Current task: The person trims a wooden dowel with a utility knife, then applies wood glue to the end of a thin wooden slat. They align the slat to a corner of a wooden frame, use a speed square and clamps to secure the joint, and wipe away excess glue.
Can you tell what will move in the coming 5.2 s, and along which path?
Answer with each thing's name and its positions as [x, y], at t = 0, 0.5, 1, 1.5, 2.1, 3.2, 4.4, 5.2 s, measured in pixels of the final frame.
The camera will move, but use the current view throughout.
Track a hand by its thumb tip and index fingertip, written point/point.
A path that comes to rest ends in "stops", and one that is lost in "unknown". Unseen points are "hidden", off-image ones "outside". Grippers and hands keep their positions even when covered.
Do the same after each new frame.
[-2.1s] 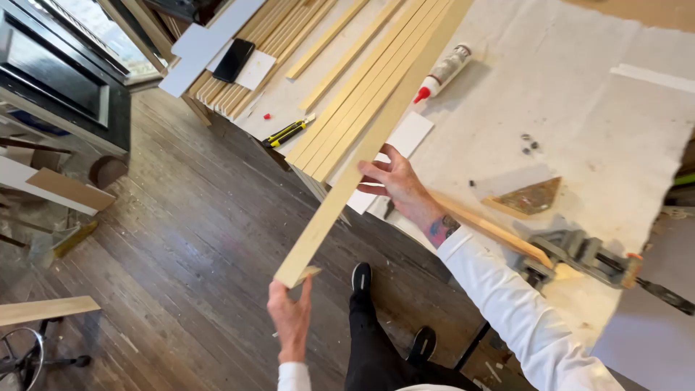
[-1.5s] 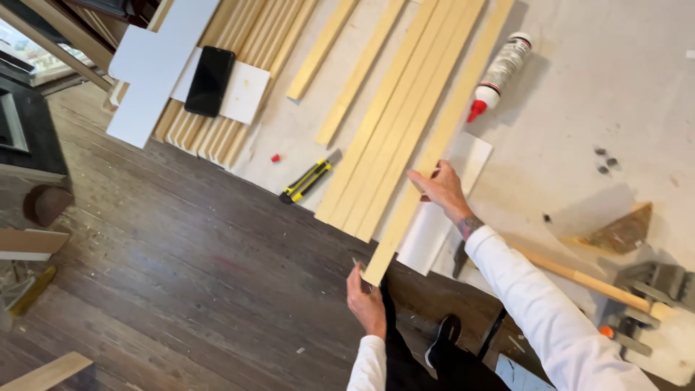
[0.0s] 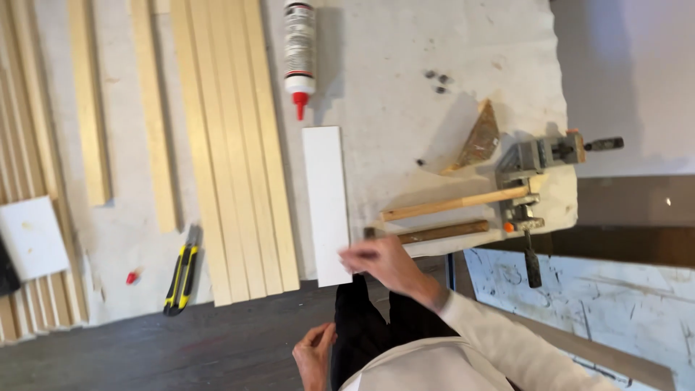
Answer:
yellow and black utility knife: [184, 272] [184, 272] [190, 268] [565, 235] [594, 202] [587, 201] [602, 193] [594, 208]
left hand: [332, 327]/[332, 328] [331, 257]/[320, 248] [191, 284]/[179, 270] [553, 263]/[536, 241] [519, 204]/[522, 183] stops
right hand: [346, 263]/[340, 254] [493, 271]/[483, 286] [500, 271]/[498, 279] [568, 239]/[560, 222] [564, 193]/[571, 184] [561, 199]/[559, 190] [571, 187]/[572, 177] [564, 207]/[563, 198]

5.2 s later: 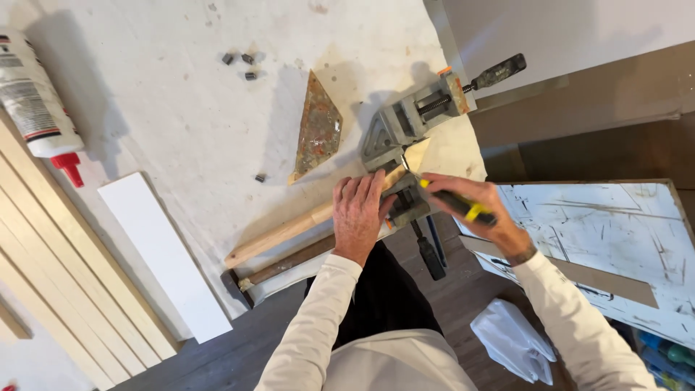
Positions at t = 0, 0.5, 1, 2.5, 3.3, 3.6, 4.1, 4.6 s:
yellow and black utility knife: [453, 201] [553, 299] [613, 387] [561, 215] [464, 149] [459, 161] [467, 153] [509, 184]
left hand: [393, 195]/[382, 171] [538, 299]/[529, 278] [605, 351]/[591, 353] [453, 246]/[453, 221] [390, 195]/[402, 178] [389, 195]/[402, 179] [389, 195]/[401, 179] [426, 233]/[413, 219]
right hand: [426, 200]/[421, 190] [554, 297]/[552, 283] [608, 380]/[607, 362] [524, 207]/[529, 188] [440, 146]/[427, 142] [434, 162]/[419, 152] [445, 154]/[431, 147] [462, 211]/[467, 181]

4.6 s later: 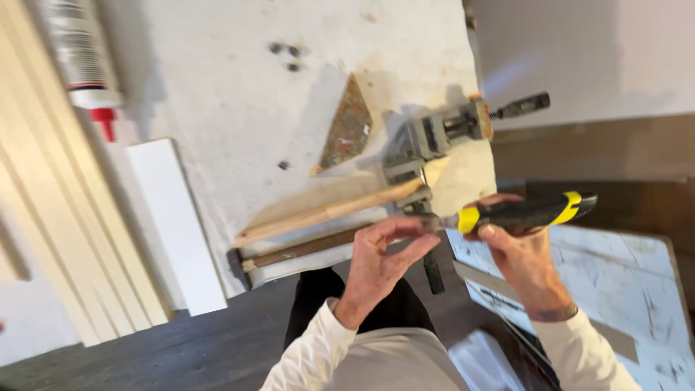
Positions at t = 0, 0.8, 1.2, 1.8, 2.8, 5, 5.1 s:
yellow and black utility knife: [521, 213] outside [48, 329] [24, 323] stops
longer grooved wooden slat: [9, 255] [9, 255] [9, 255] outside outside outside outside
shorter grooved wooden slat: hidden outside outside outside outside [223, 370] [215, 364]
left hand: [440, 242]/[429, 228] outside outside [5, 203]/outside outside outside outside
right hand: [474, 230]/[483, 202] outside [56, 325]/[40, 331] outside outside unknown

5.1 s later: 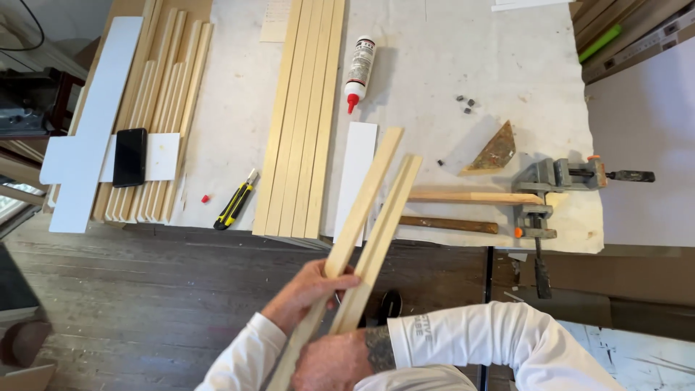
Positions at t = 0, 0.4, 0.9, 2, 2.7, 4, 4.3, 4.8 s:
longer grooved wooden slat: [338, 264] [244, 234] [292, 275] [306, 259] [289, 241] [269, 242] [269, 234] [269, 217]
shorter grooved wooden slat: [372, 261] [274, 266] [315, 284] [329, 269] [319, 255] [300, 259] [297, 254] [295, 254]
left hand: [356, 282]/[355, 279] [275, 262]/[265, 259] [282, 292]/[288, 315] [329, 293]/[314, 248] [318, 283]/[298, 240] [295, 292]/[279, 257] [294, 292]/[278, 255] [295, 304]/[283, 259]
right hand: outside [339, 243]/[339, 234] [334, 235]/[331, 228] [344, 231]/[349, 226] [329, 216]/[334, 215] [315, 204]/[327, 216] [319, 208]/[330, 179] [331, 213]/[307, 184]

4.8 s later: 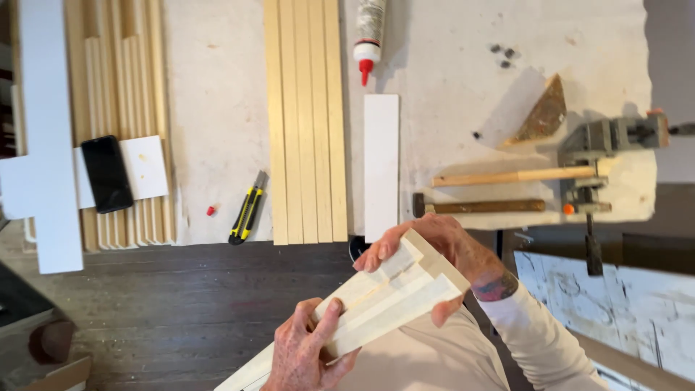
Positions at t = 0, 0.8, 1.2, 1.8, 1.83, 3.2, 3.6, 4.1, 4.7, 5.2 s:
longer grooved wooden slat: [339, 304] [354, 273] [356, 272] [363, 272] [365, 271] [342, 290] [339, 271] [348, 246] [320, 272] [304, 304]
shorter grooved wooden slat: [367, 326] [387, 285] [387, 286] [392, 292] [396, 294] [375, 293] [372, 270] [371, 247] [343, 272] [327, 311]
white glue bottle with red nozzle: [369, 29] [369, 29] [369, 29] [369, 29] [369, 29] [369, 29] [369, 29] [373, 21] [446, 21] [476, 59]
left hand: [357, 347]/[336, 303] [394, 287]/[373, 261] [387, 284]/[375, 261] [402, 300]/[378, 263] [404, 303]/[382, 264] [440, 273]/[380, 233] [430, 242]/[373, 209] [400, 233]/[350, 208] [369, 259]/[322, 234] [386, 269]/[333, 233]
right hand: [443, 321]/[384, 258] [412, 250]/[428, 234] [415, 251]/[434, 241] [420, 265]/[425, 229] [438, 275]/[422, 219] [464, 277]/[407, 216] [473, 233]/[384, 167] [358, 16]/[386, 20] [421, 52]/[440, 16] [498, 47]/[453, 45]

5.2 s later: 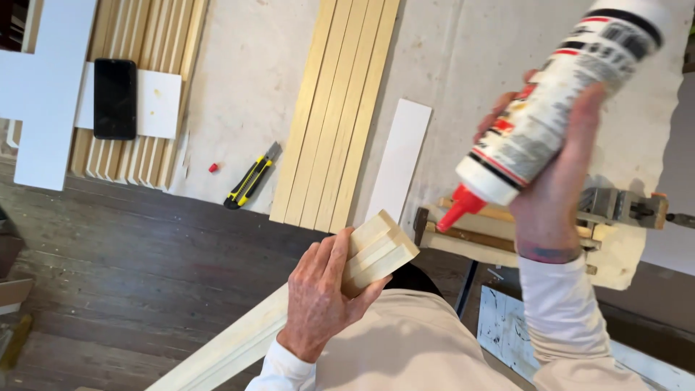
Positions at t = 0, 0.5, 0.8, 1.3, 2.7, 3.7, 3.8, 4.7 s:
longer grooved wooden slat: [299, 291] [278, 327] [276, 336] [275, 342] [281, 337] [282, 339] [281, 340] [325, 280]
shorter grooved wooden slat: [320, 304] [299, 342] [297, 351] [297, 358] [302, 354] [305, 354] [305, 355] [353, 300]
white glue bottle with red nozzle: [559, 103] [536, 190] [542, 215] [542, 222] [560, 220] [553, 210] [552, 204] [554, 12]
left hand: [387, 277]/[346, 229] [390, 301]/[349, 251] [391, 312]/[350, 260] [393, 317]/[351, 263] [399, 315]/[358, 260] [399, 320]/[362, 263] [400, 323]/[362, 265] [392, 293]/[349, 242]
right hand: [590, 99]/[530, 81] [567, 181]/[512, 135] [577, 209]/[520, 154] [586, 219]/[528, 160] [616, 235]/[549, 164] [609, 216]/[541, 156] [608, 208]/[562, 139] outside

